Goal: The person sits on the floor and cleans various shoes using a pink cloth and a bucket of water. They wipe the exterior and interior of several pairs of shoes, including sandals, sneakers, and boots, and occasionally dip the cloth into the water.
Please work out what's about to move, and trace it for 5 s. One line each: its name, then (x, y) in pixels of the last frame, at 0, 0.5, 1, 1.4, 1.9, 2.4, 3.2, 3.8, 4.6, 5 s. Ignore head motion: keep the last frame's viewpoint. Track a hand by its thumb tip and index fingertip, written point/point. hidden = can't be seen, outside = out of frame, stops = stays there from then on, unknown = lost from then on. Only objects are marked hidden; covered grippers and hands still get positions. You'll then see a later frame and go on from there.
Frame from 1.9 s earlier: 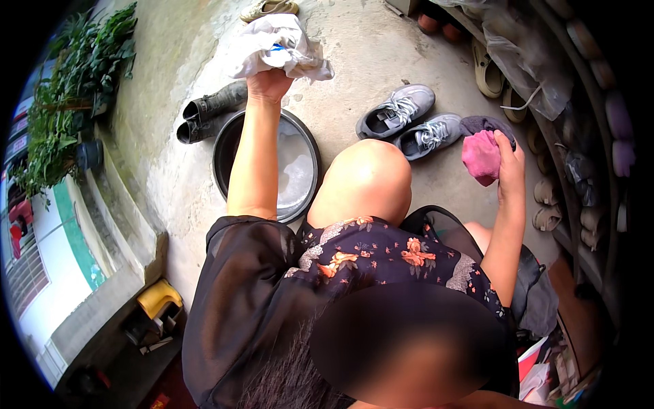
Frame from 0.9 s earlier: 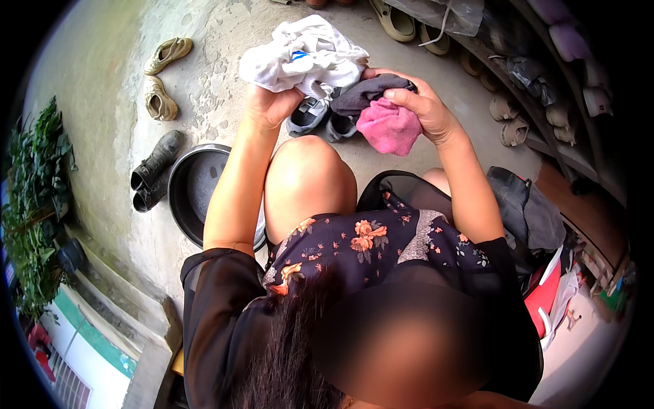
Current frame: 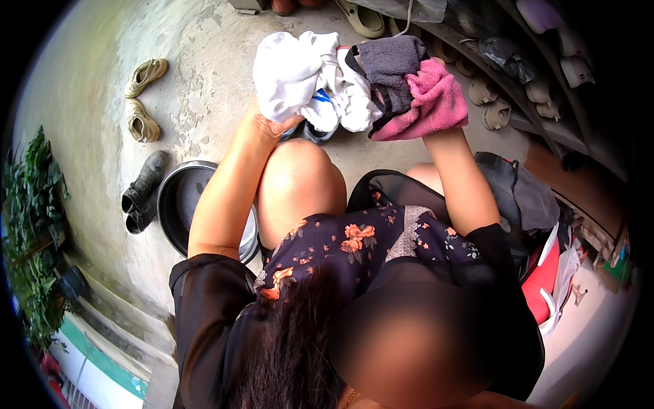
bundle of white socks: (312, 82) (302, 66) (290, 17) (382, 20) (555, 105) hidden hidden hidden hidden hidden
pink and dark grey cloth: (411, 90) (408, 93) (403, 77) (433, 118) (430, 130) stops
left hand: (298, 53)/(316, 44) (281, 44)/(312, 37) outside outside (567, 126)/(582, 97) unknown
right hand: (383, 89)/(385, 62) (417, 68)/(407, 73) (410, 56)/(408, 57) (451, 91)/(456, 84) (570, 115)/(571, 98) unknown

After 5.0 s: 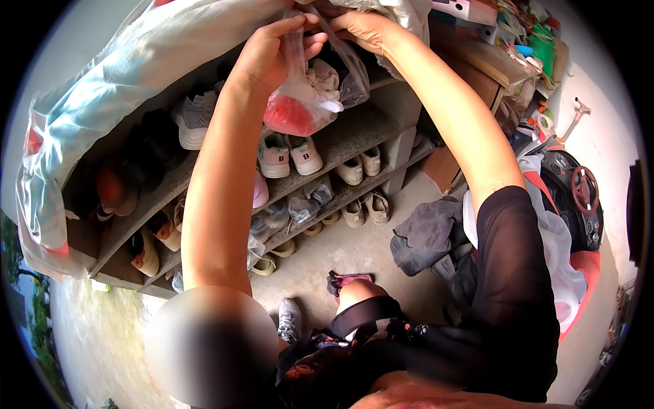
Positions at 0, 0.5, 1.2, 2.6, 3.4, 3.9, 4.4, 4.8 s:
pink and dark grey cloth: (348, 281) (348, 281) (348, 281) (348, 281) (326, 268) (279, 283) outside outside
clear plastic bag with red contents: (312, 90) (312, 90) (341, 59) hidden hidden hidden hidden hidden
pair of grey knit sneakers with white soles: (196, 118) (196, 118) (196, 118) (246, 307) (236, 340) (235, 351) stops
left hand: (298, 17)/(315, 19) (299, 18)/(305, 35) (335, 76)/(331, 46) (239, 342)/(218, 321) (243, 340)/(234, 332) (286, 286)/(281, 275) outside outside
right hand: (316, 22)/(299, 16) (334, 35)/(328, 27) (335, 69)/(333, 37) (301, 185)/(295, 196) (343, 241)/(340, 242) (286, 244)/(282, 250) (232, 407)/(232, 406) (241, 382)/(241, 382)

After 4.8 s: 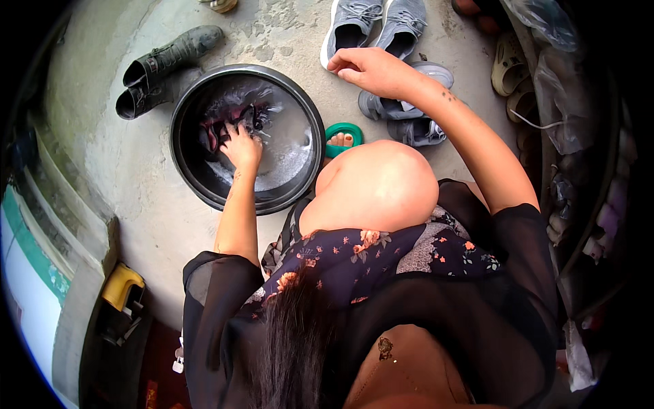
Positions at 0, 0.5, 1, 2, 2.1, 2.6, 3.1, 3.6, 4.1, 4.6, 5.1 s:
pink and dark grey cloth: (231, 123) (233, 116) (228, 122) (242, 193) (247, 180) (258, 141) (252, 177) (236, 157) (250, 179) (249, 176) (248, 209)
left hand: (257, 138)/(240, 122) (270, 124)/(247, 127) (225, 132)/(226, 122) (223, 233)/(230, 211) (228, 215)/(235, 191) (245, 144)/(242, 142) (240, 150)/(251, 160) (237, 144)/(244, 145) (234, 158)/(243, 161) (245, 161)/(258, 169) (230, 215)/(247, 212)
right hand: (341, 72)/(331, 66) (427, 138)/(420, 131) (423, 216)/(418, 210) (246, 206)/(267, 180) (249, 190)/(261, 173) (260, 154)/(265, 140) (250, 154)/(257, 160) (228, 166)/(237, 162) (257, 151)/(264, 156) (244, 192)/(247, 187) (253, 173)/(253, 165)

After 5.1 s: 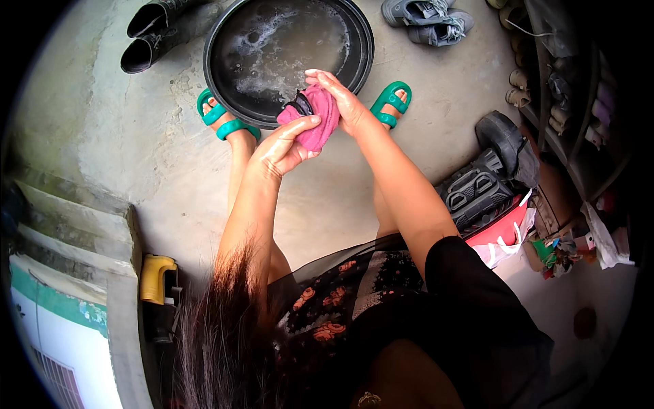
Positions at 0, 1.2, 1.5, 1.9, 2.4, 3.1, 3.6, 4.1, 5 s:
pink and dark grey cloth: (312, 117) (311, 147) (332, 176) (324, 150) (304, 147) (480, 184) (541, 198) (605, 164) (616, 168)
left hand: (315, 115)/(322, 113) (331, 159)/(329, 163) (351, 180)/(357, 179) (348, 177)/(337, 182) (325, 172)/(291, 160) (461, 152)/(453, 160) (551, 208)/(538, 202) (549, 176)/(544, 174) unknown
right hand: (319, 76)/(307, 74) (310, 98)/(291, 95) (318, 141)/(298, 141) (308, 127)/(303, 133) (297, 123)/(302, 112) (505, 190)/(500, 177) (550, 204)/(547, 189) (617, 166)/(622, 170) unknown

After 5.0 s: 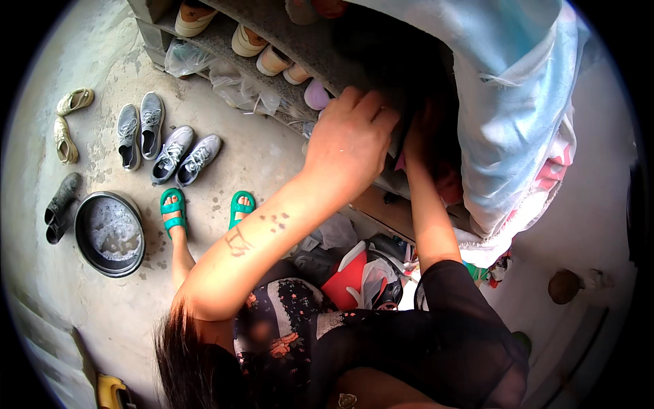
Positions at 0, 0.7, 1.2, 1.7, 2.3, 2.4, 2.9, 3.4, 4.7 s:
pink and dark grey cloth: (402, 158) hidden hidden hidden (347, 219) (345, 223) (348, 264) (333, 272) (415, 316)
black leather lace-up shoe: (368, 46) (338, 77) (298, 142) (237, 209) (228, 210) (225, 208) (236, 237) (227, 247) hidden
black leather lace-up shoe: (404, 66) (372, 112) (349, 146) (288, 210) (272, 202) (268, 203) (265, 221) (259, 236) (570, 103)
left hand: (379, 133)/(390, 122) (404, 94)/(397, 85) (315, 212)/(315, 215) (258, 272)/(256, 267) (257, 266)/(249, 273) (254, 264)/(248, 274) (255, 272)/(254, 289) (250, 285)/(248, 301) unknown
right hand: (419, 112)/(427, 97) (409, 107)/(418, 91) (392, 72)/(394, 50) (409, 85)/(412, 70) (360, 190)/(346, 185) (360, 196)/(344, 195) (344, 243)/(331, 237) (326, 276)/(294, 261) (434, 293)/(424, 294)

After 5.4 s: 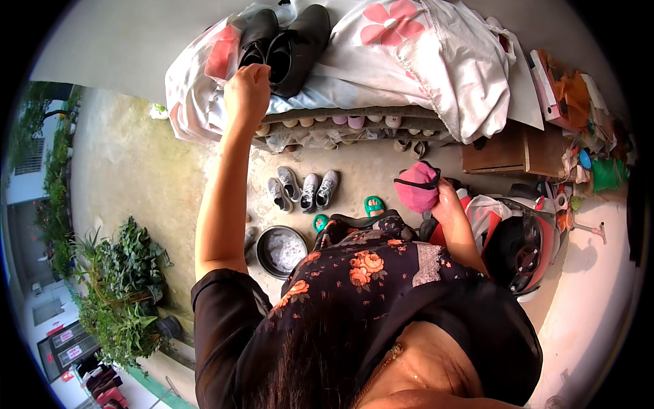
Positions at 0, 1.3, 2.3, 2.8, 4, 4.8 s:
pink and dark grey cloth: (418, 187) (370, 192) (333, 240) (356, 178) (374, 73) (374, 73)
black leather lace-up shoe: (256, 43) (252, 58) stops
black leather lace-up shoe: (297, 51) (274, 68) (274, 68) (274, 68) (296, 50) (286, 149)
grey rag: (426, 187) (426, 187) (428, 188) (427, 198) (380, 192) (312, 85)
left hand: (263, 69)/(263, 70) (368, 197)/(360, 187) (333, 244)/(330, 244) (348, 181)/(346, 180) (286, 39)/(285, 47) (270, 157)/(279, 159)
right hand: (426, 173)/(418, 169) (372, 176)/(371, 178) (425, 209)/(433, 199) (438, 203)/(439, 201) (403, 192)/(397, 181) (270, 99)/(265, 83)

